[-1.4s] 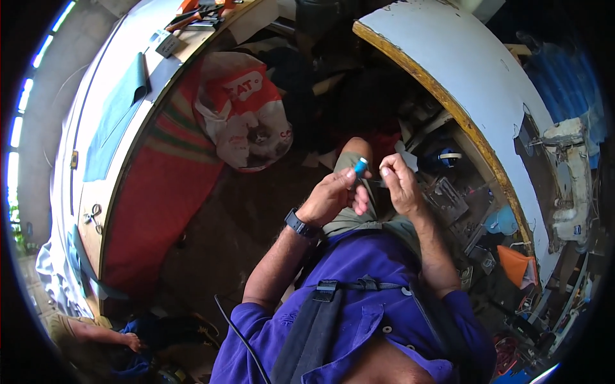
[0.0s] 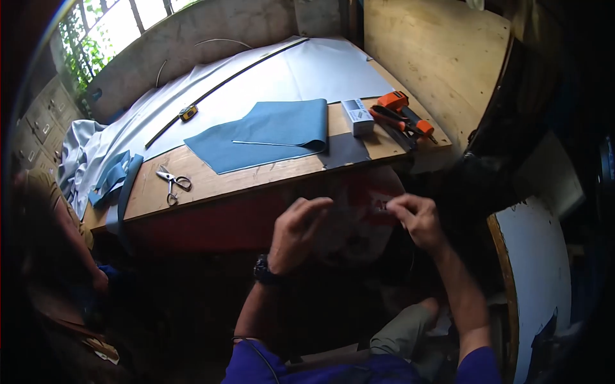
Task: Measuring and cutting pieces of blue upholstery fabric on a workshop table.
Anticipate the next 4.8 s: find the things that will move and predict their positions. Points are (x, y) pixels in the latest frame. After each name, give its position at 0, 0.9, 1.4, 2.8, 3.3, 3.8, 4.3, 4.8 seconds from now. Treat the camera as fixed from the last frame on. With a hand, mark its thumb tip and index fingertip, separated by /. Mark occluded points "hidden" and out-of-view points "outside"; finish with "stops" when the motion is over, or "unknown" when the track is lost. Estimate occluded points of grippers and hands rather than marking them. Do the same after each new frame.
folded blue upholstery fabric: (266, 134) (266, 133) (300, 145) (444, 369) (559, 302) (532, 307) (534, 285) (539, 319)
left hand: (324, 214)/(328, 203) (264, 153)/(256, 155) (288, 180)/(273, 164) (421, 375)/(438, 367) (567, 262)/(566, 239) (521, 259)/(524, 251) (514, 242)/(517, 236) (514, 252)/(516, 248)
right hand: (393, 207)/(389, 210) (322, 143)/(334, 128) (363, 172)/(361, 166) outside/(433, 379) unknown

